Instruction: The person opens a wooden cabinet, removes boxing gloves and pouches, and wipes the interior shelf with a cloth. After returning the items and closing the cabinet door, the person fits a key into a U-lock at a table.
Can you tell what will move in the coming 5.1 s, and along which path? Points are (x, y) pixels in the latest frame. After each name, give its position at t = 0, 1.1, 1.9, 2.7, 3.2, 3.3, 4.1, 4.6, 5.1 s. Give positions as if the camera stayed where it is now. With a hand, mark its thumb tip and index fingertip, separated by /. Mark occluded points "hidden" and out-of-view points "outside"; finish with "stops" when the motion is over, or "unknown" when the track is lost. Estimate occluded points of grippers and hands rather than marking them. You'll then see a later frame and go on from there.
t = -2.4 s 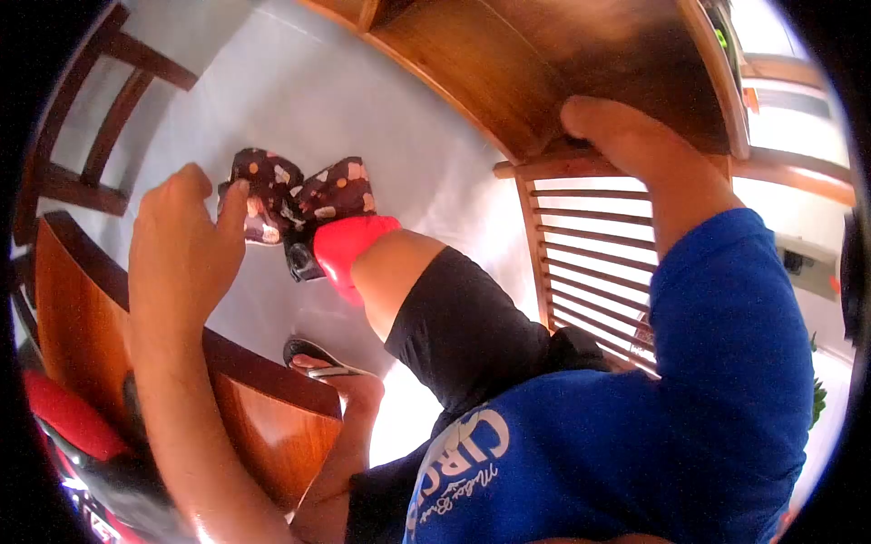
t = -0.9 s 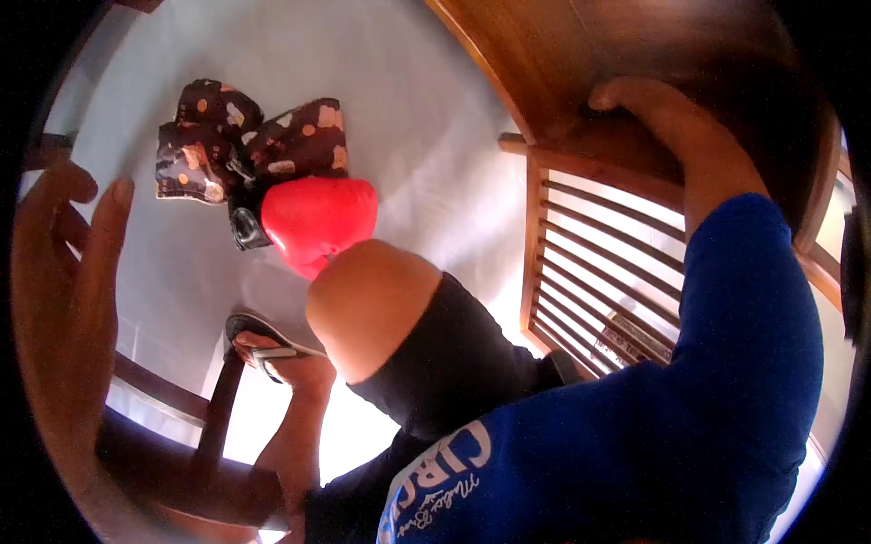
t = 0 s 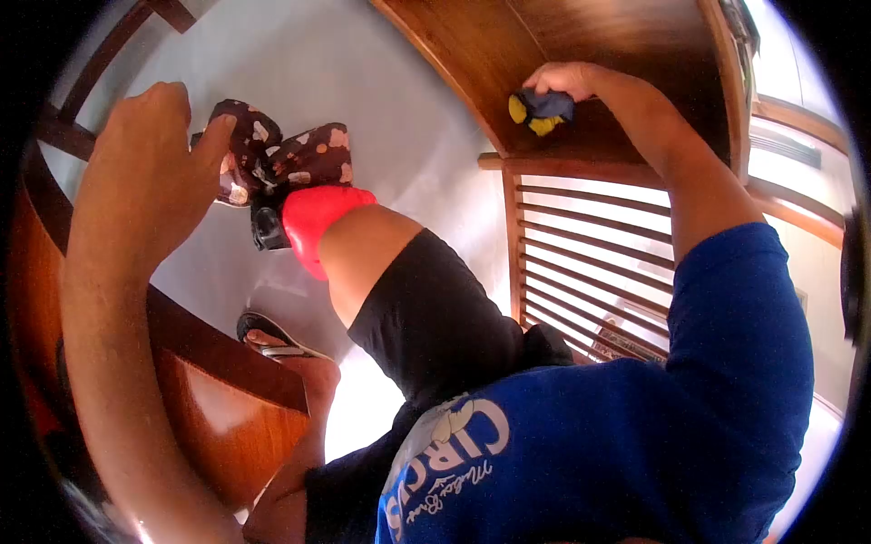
grey and yellow cleaning cloth: (542, 109) (658, 156) (465, 27) outside outside outside outside outside outside
left hand: (209, 120)/(173, 126) (211, 133)/(172, 142) (251, 134)/(211, 128) (241, 150)/(197, 143) (237, 147)/(194, 149) (243, 146)/(199, 145) (241, 156)/(203, 142) (239, 151)/(201, 141) (239, 152)/(198, 149)
right hand: (534, 101)/(521, 103) (635, 150)/(636, 148) (457, 35)/(455, 41) outside outside outside outside outside outside

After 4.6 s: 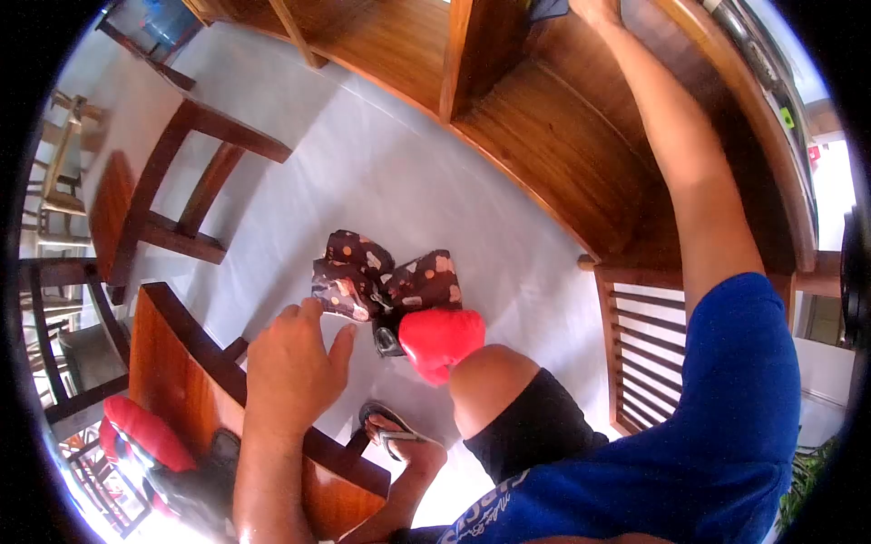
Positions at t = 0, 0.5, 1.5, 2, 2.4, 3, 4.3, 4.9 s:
grey and yellow cleaning cloth: (548, 8) (557, 65) (497, 118) (611, 178) (523, 144) hidden (580, 144) (574, 164)
left hand: (346, 333)/(317, 322) (346, 330)/(316, 325) (329, 320)/(299, 318) (325, 320)/(295, 316) (330, 327)/(299, 318) (336, 322)/(303, 318) (338, 340)/(304, 324) (319, 334)/(289, 332)
right hand: outside (565, 39)/(572, 26) (480, 138)/(463, 121) (567, 169)/(574, 153) (502, 171)/(507, 147) (597, 272)/(603, 256) (639, 159)/(638, 149) (545, 208)/(566, 176)

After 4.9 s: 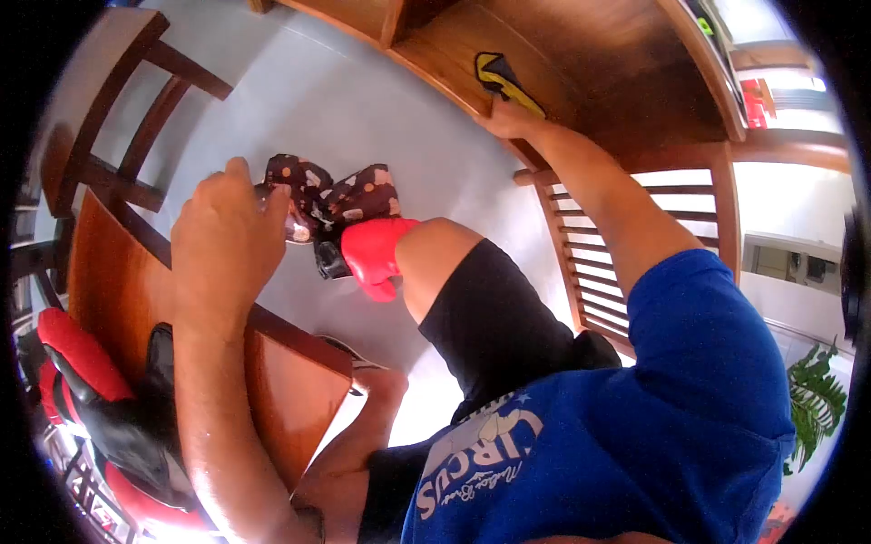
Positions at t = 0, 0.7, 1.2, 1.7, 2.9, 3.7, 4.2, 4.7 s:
grey and yellow cleaning cloth: (506, 82) (513, 95) (502, 79) (486, 83) (406, 104) outside (503, 25) (530, 49)
left hand: (274, 190)/(242, 193) (282, 186)/(251, 177) (248, 165)/(214, 173) (234, 155)/(204, 165) (241, 175)/(210, 170) (253, 176)/(221, 169) (254, 187)/(227, 170) (249, 184)/(224, 165)
right hand: (478, 119)/(498, 94) (505, 137)/(506, 108) (496, 109)/(509, 96) (484, 87)/(495, 86) (418, 128)/(408, 123) outside (474, 8)/(471, 7) (540, 66)/(542, 65)

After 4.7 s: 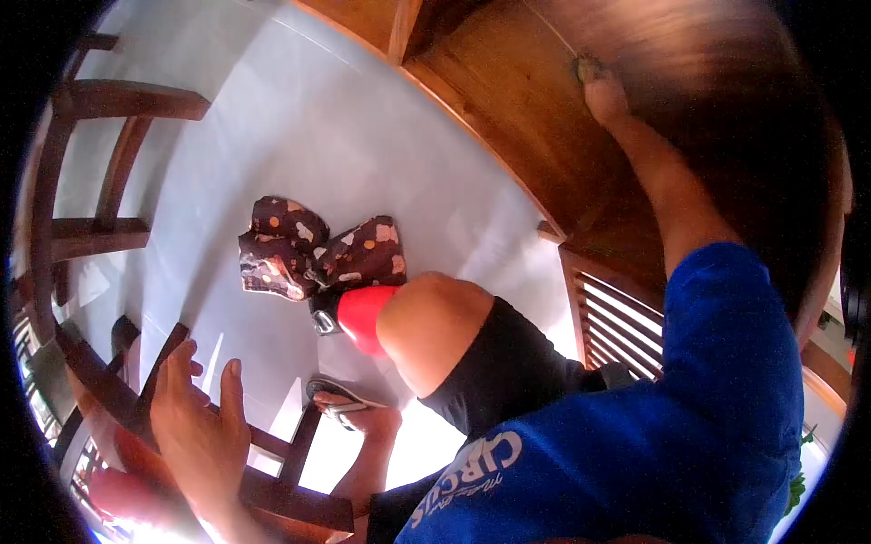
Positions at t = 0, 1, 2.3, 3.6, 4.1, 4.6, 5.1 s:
grey and yellow cleaning cloth: (587, 68) (617, 107) (621, 140) (508, 15) (455, 51) (500, 12) outside
left hand: (220, 369)/(186, 344) (217, 370)/(195, 341) (231, 375)/(198, 342) (239, 372)/(203, 340) (240, 380)/(202, 347) (234, 371)/(199, 342) (229, 378)/(195, 352)
right hand: (594, 93)/(597, 92) (620, 105)/(628, 111) (616, 164)/(625, 166) (510, 5)/(513, 5) (454, 47)/(442, 34) (510, 43)/(515, 38) outside

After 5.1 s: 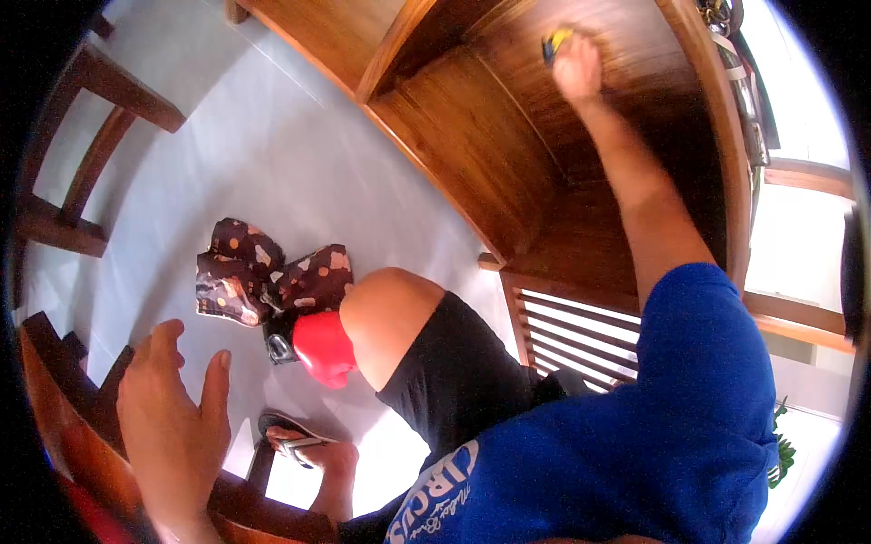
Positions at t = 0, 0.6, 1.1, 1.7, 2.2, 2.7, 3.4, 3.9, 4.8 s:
grey and yellow cleaning cloth: (555, 45) (512, 41) (477, 40) (509, 94) (537, 152) hidden hidden hidden hidden
left hand: (206, 363)/(171, 331) (214, 365)/(178, 337) (211, 360)/(172, 332) (217, 363)/(180, 337) (195, 359)/(158, 328) (197, 366)/(154, 335) (204, 364)/(175, 348) (203, 389)/(178, 380) (202, 362)/(168, 339)
right hand: (562, 50)/(564, 47) outside (489, 39)/(489, 32) outside (535, 136)/(530, 134) (651, 184)/(650, 174) (611, 259)/(611, 250) (643, 268)/(638, 248) (558, 210)/(561, 206)

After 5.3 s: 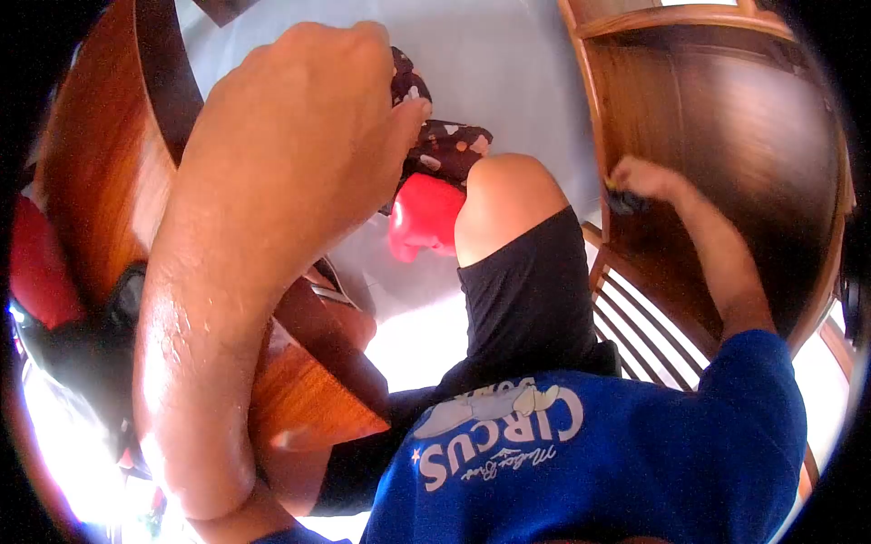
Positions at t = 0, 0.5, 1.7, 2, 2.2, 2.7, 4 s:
grey and yellow cleaning cloth: (623, 199) (450, 38) (400, 53) (360, 62) (335, 63) (380, 50) (274, 203)
brown patterned fabric pouch: (433, 129) (433, 129) (479, 136) (444, 159) (422, 175) (463, 140) (538, 129)
left hand: (409, 104)/(359, 61) (461, 40)/outside (322, 29)/(302, 19) (300, 41)/(281, 37) (271, 82)/(258, 91) (292, 128)/(275, 125) (262, 209)/(242, 211)
right hand: (619, 186)/(618, 193) outside (418, 193)/(414, 122) (424, 187)/(441, 167) (432, 191)/(435, 182) (478, 112)/(458, 95) (551, 106)/(583, 80)

